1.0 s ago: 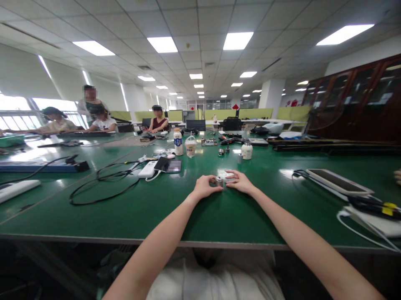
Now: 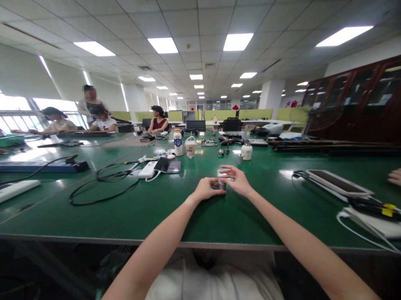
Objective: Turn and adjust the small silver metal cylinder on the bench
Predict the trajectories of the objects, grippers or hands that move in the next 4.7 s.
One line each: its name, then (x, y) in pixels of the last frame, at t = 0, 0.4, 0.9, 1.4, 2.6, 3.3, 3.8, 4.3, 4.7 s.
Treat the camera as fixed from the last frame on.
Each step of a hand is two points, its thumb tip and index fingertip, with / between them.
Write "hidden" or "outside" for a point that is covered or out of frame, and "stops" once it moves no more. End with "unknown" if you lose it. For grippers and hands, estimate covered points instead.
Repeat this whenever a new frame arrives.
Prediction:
left hand: (226, 193)/(223, 184) (226, 193)/(222, 183) (224, 191)/(221, 182) (221, 189)/(219, 181) (225, 193)/(222, 183) (225, 192)/(222, 183) (225, 192)/(222, 182) (223, 190)/(220, 181) (222, 186)/(218, 177)
right hand: (221, 179)/(220, 167) (222, 174)/(224, 165) (224, 176)/(226, 166) (224, 186)/(224, 177) (228, 167)/(227, 173) (230, 167)/(231, 179) (220, 179)/(219, 179) (226, 183)/(226, 181) (225, 176)/(223, 176)

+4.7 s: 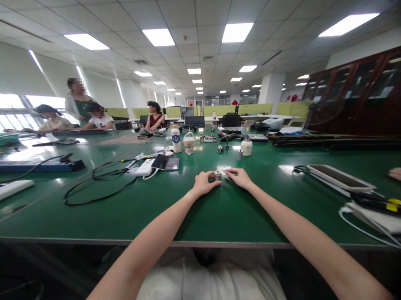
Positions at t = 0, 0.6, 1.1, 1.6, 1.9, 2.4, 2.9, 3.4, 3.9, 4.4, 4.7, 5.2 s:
small silver metal cylinder: (218, 177) (216, 166) (214, 158) stops
left hand: (221, 183)/(217, 174) (218, 170)/(215, 163) (216, 162)/(214, 158) (217, 161)/(215, 157) (217, 161)/(216, 156) (217, 161)/(217, 156) (217, 155)/(216, 152) (211, 155)/(212, 155) (214, 152)/(216, 151) (214, 153)/(217, 150) (215, 153)/(216, 147) (214, 151)/(213, 147)
right hand: (224, 173)/(222, 172) (214, 160)/(212, 161) (213, 153)/(212, 155) (220, 159)/(218, 158) (221, 154)/(219, 153) (216, 151)/(216, 152) (216, 159)/(216, 153) (215, 161)/(214, 158) stops

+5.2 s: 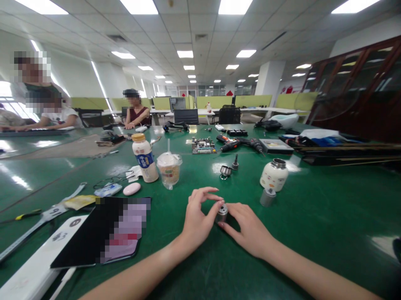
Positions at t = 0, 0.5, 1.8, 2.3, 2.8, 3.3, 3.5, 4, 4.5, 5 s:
left hand: (219, 201)/(217, 191) (210, 203)/(210, 198) (223, 207)/(223, 192) (210, 204)/(210, 195) (224, 205)/(222, 192) (222, 207)/(222, 190) (221, 207)/(224, 191) (223, 206)/(220, 191) (210, 202)/(208, 192) (221, 203)/(217, 192)

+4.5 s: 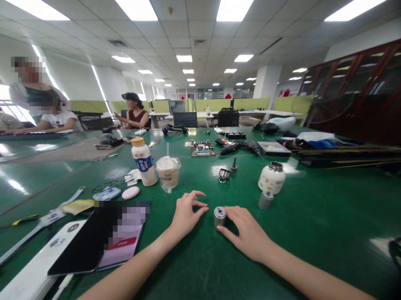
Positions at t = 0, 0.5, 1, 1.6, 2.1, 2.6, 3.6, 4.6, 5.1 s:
left hand: (209, 206)/(206, 196) (220, 206)/(215, 195) (218, 206)/(216, 190) (208, 207)/(205, 199) (222, 209)/(220, 204) (221, 210)/(219, 196) (221, 211)/(221, 197) (215, 202)/(210, 189) (219, 210)/(219, 192)

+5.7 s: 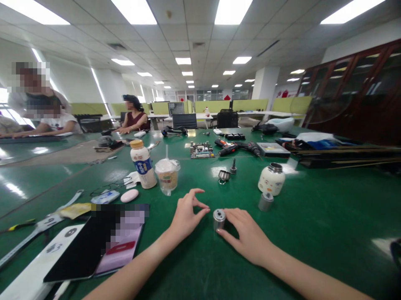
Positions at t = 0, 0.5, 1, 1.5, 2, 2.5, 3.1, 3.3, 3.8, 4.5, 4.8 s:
left hand: (210, 208)/(206, 192) (214, 203)/(207, 191) (222, 224)/(216, 196) (222, 228)/(221, 217) (225, 229)/(220, 217) (226, 230)/(220, 215) (226, 230)/(220, 216) (226, 230)/(220, 216) (226, 229)/(220, 217) stops
right hand: (221, 231)/(219, 216) (221, 231)/(218, 216) (226, 231)/(219, 210) (219, 214)/(219, 213) (229, 211)/(226, 205) (223, 210)/(222, 210) (222, 210)/(226, 202) (221, 209)/(226, 204) (231, 207)/(231, 206) (222, 211)/(221, 213) (218, 209)/(221, 201)

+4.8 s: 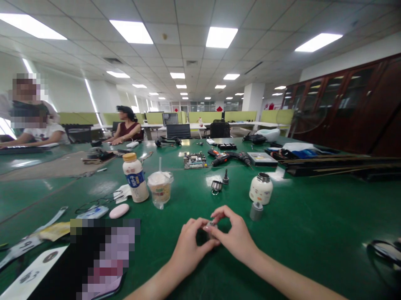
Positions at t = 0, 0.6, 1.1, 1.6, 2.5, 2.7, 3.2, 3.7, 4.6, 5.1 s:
right hand: (211, 221)/(213, 213) (221, 140)/(216, 127) (209, 224)/(206, 223) (212, 217)/(212, 214) (213, 223)/(213, 226) (212, 224)/(213, 226) (212, 227)/(209, 224) (222, 226)/(217, 220) (214, 222)/(220, 214) (223, 218)/(218, 207)

